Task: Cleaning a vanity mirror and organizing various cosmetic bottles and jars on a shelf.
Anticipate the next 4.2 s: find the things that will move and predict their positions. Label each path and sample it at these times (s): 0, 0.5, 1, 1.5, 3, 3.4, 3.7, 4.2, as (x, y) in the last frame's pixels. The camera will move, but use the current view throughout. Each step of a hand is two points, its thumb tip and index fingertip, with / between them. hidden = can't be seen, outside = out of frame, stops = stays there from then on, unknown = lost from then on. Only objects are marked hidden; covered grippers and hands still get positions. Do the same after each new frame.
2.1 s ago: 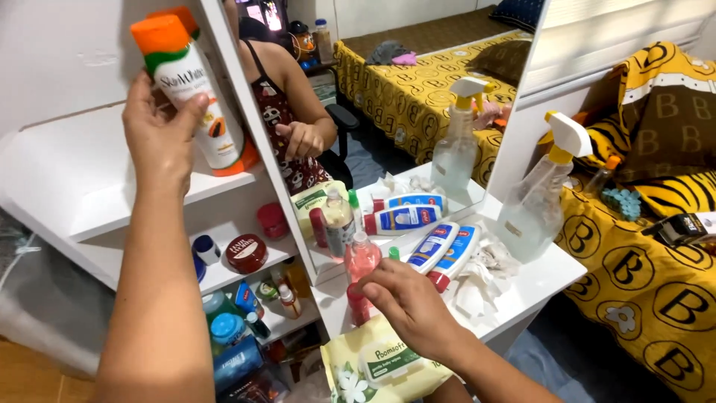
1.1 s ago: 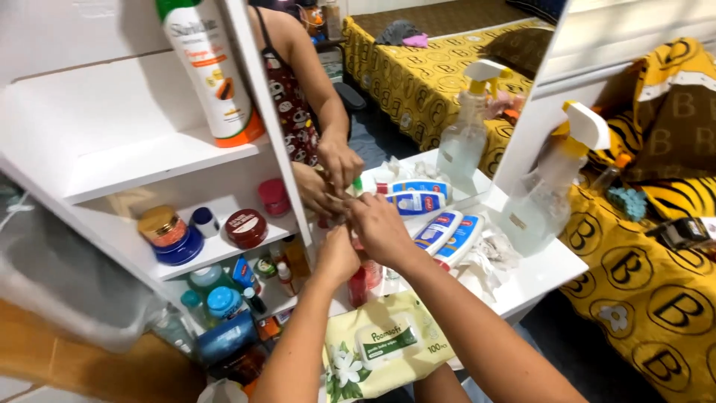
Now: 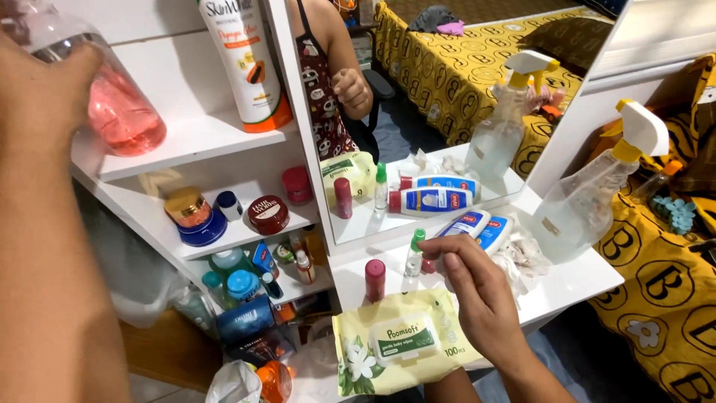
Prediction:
clear bottle of pink liquid: (98, 84) (110, 95) (115, 88) (79, 95) stops
orange Babyface bottle: (274, 381) (274, 381) (274, 381) (274, 381) (270, 380) (261, 372) (247, 359) (264, 344)
left hand: (88, 69)/(37, 34) (79, 70)/(64, 62) (106, 76)/(49, 49) (185, 190)/(131, 174) (261, 373)/(255, 367) (271, 367)/(254, 350) (257, 343)/(247, 316) (247, 346)/(222, 316)
right hand: (446, 255)/(422, 250) (427, 256)/(407, 252) (417, 274)/(396, 268) (398, 282)/(376, 278) (343, 319)/(324, 318) (254, 379)/(222, 364) (288, 322)/(262, 302) (311, 296)/(277, 304)

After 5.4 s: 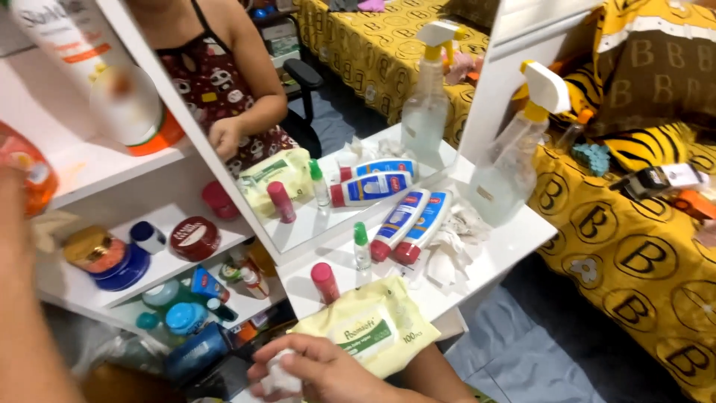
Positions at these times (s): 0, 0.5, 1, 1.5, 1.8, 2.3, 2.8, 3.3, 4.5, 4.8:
orange Babyface bottle: (20, 170) (6, 139) (24, 135) (54, 129) stops
crumpled white wipe: (280, 375) (297, 370) (296, 372) (285, 385) (245, 337) (191, 273) hidden hidden hidden hidden
dark red Hair Works jar: (194, 238) (194, 238) (194, 238) (194, 238) (194, 238) (180, 279) (201, 314) (225, 353) (313, 299) (329, 288)
left hand: (25, 182)/(22, 174) (62, 180)/outside (54, 182)/outside (35, 247)/(32, 236) outside/(230, 397) (158, 389)/(192, 349) (181, 350)/(213, 314) (196, 348)/(232, 313) (307, 279)/(294, 277) (235, 229)/(201, 218)
right hand: (286, 361)/(265, 361) (301, 350)/(282, 353) (300, 354)/(282, 357) (285, 363)/(270, 367) (206, 282)/(211, 265) (180, 300)/(185, 256) (191, 372)/(185, 347) (231, 341)/(211, 316) (294, 254)/(301, 235) (231, 255)/(244, 246)

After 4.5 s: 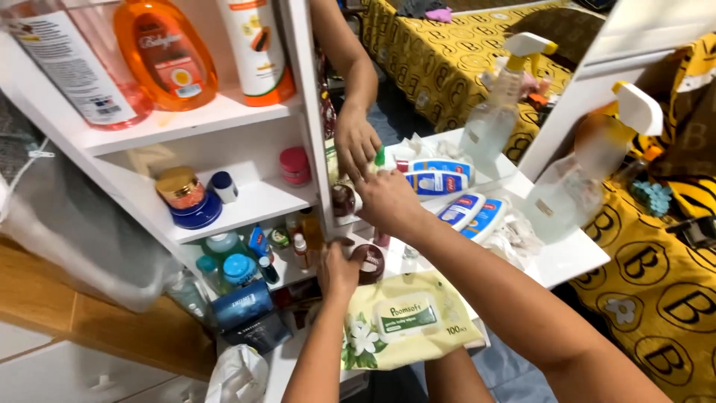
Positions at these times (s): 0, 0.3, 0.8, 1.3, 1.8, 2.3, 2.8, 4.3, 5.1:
crumpled white wipe: hidden hidden hidden hidden hidden hidden (399, 279) hidden (407, 303)
dark red Hair Works jar: (367, 263) (383, 255) stops
small cream jar with pink lid: (293, 160) (293, 160) (311, 157) (320, 201) (372, 247) (354, 265) (340, 250) (393, 273) (356, 298)
small cream jar with pink lid: (296, 175) (296, 175) (314, 173) (311, 222) (362, 267) (359, 282) (360, 254) hidden hidden
left hand: (358, 245)/(345, 241) (306, 182)/(278, 166) (316, 184)/(291, 154) (332, 215)/(301, 188) (374, 273)/(354, 240) (371, 277)/(348, 250) (359, 264)/(331, 236) (378, 287)/(373, 259) (324, 297)/(365, 275)
right hand: (357, 217)/(367, 200) (321, 199)/(329, 194) (379, 265)/(379, 268) (386, 217)/(369, 206) (362, 225)/(345, 214) (385, 256)/(367, 235) (411, 263)/(390, 249) (385, 281)/(393, 262) (387, 330)/(373, 277)

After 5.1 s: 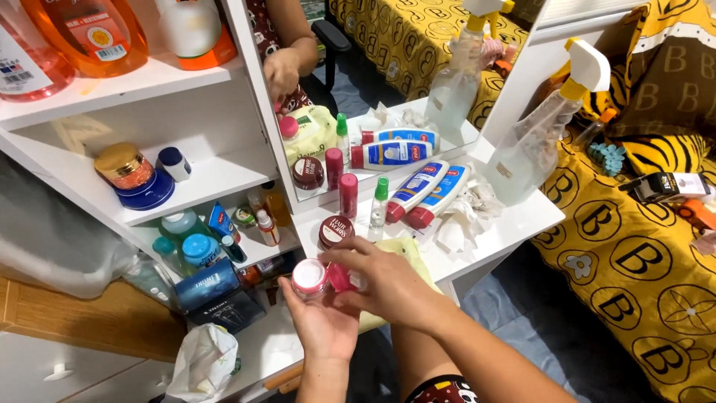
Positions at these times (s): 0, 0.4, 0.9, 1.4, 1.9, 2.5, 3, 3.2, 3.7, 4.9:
crumpled white wipe: (358, 280) (353, 291) (357, 290) (361, 282) (364, 272) (371, 291) (400, 338) (386, 322) (371, 271) hidden
small cream jar with pink lid: (309, 279) (313, 281) (324, 288) (336, 290) (337, 294) (340, 305) (328, 315) (334, 314) (293, 287) (338, 298)
left hand: (278, 280)/(323, 255) (277, 282)/(320, 268) (293, 272)/(333, 278) (309, 272)/(345, 282) (306, 278)/(340, 280) (302, 287)/(339, 277) (282, 301)/(340, 293) (288, 299)/(339, 283) (274, 283)/(312, 270) (291, 283)/(330, 274)
right hand: (338, 308)/(322, 256) (336, 302)/(323, 282) (345, 305)/(338, 286) (353, 307)/(350, 293) (345, 288)/(346, 274) (349, 301)/(350, 284) (369, 320)/(373, 311) (358, 314)/(359, 298) (337, 293)/(329, 251) (354, 321)/(355, 275)

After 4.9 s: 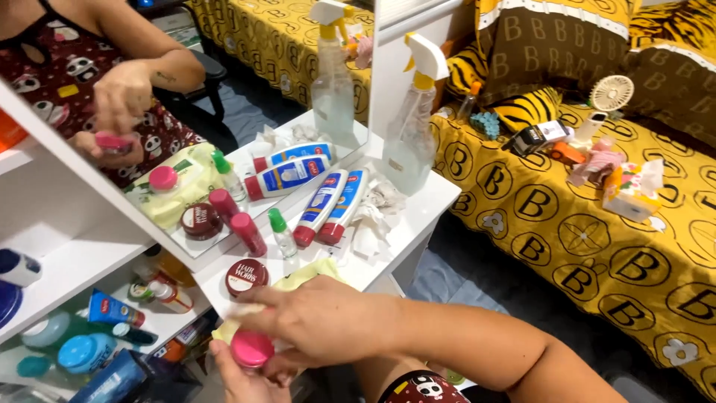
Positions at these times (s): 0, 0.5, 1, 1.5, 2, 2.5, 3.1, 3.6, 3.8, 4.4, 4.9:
crumpled white wipe: hidden hidden hidden hidden hidden (297, 327) (301, 314) (304, 304) (309, 309) (328, 329) (345, 336)
small cream jar with pink lid: (252, 348) (290, 318) (372, 182) stops
small cream jar with pink lid: (268, 320) (268, 320) (268, 320) (276, 314) (275, 307) (275, 328) (257, 330) (276, 334) (278, 336) (275, 343) (272, 356)
left hand: (210, 345)/(255, 316) (265, 325)/(293, 307) (265, 307)/(241, 285) (301, 326)/(258, 300) (297, 327)/(263, 297) (260, 342)/(266, 316) (232, 343)/(249, 307) (258, 348)/(262, 311) (268, 349)/(269, 311) (262, 362)/(263, 317) (257, 379)/(262, 324)
right hand: (267, 370)/(259, 319) (293, 341)/(289, 301) (361, 196)/(371, 167) (366, 185)/(371, 171) (267, 331)/(282, 298) (285, 359)/(246, 307) (298, 317)/(279, 281) (280, 327)/(278, 312) (291, 326)/(285, 312) (301, 329)/(293, 318) (313, 328)/(317, 321)

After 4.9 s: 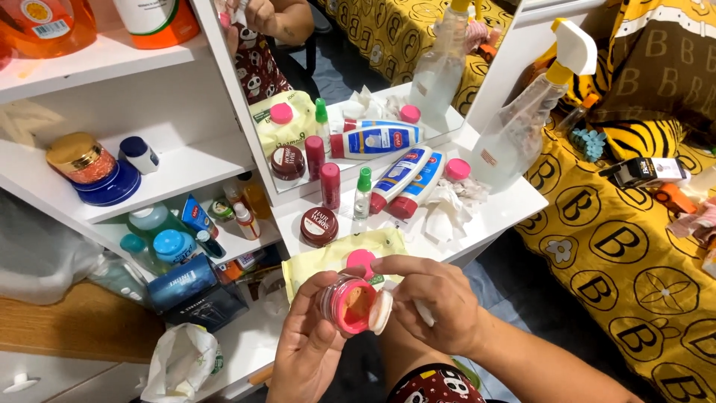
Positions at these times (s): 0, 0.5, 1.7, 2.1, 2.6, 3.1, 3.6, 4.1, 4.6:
crumpled white wipe: (423, 312) (361, 281) hidden hidden hidden hidden (190, 143) (195, 137) (185, 156)
small cream jar with pink lid: (349, 306) (334, 284) (344, 277) (367, 275) (472, 195) (478, 203) stops
small white bottle with navy cap: (139, 154) (139, 154) (139, 154) (139, 154) (139, 154) (139, 154) (139, 154) (139, 154) (112, 152)
left hand: (324, 321)/(333, 274) (321, 299)/(322, 262) (326, 289)/(328, 261) (343, 284)/(349, 259) (346, 271)/(359, 251) (334, 290)/(341, 272) (224, 249)/(215, 235) (151, 153)/(142, 121) (157, 142)/(151, 129)
right hand: (390, 294)/(402, 288) (349, 291)/(349, 262) (358, 302)/(344, 246) (377, 304)/(359, 249) (460, 214)/(475, 186) (460, 202)/(466, 193) (205, 152)/(205, 143) (205, 164)/(204, 159) (238, 162)/(237, 161)

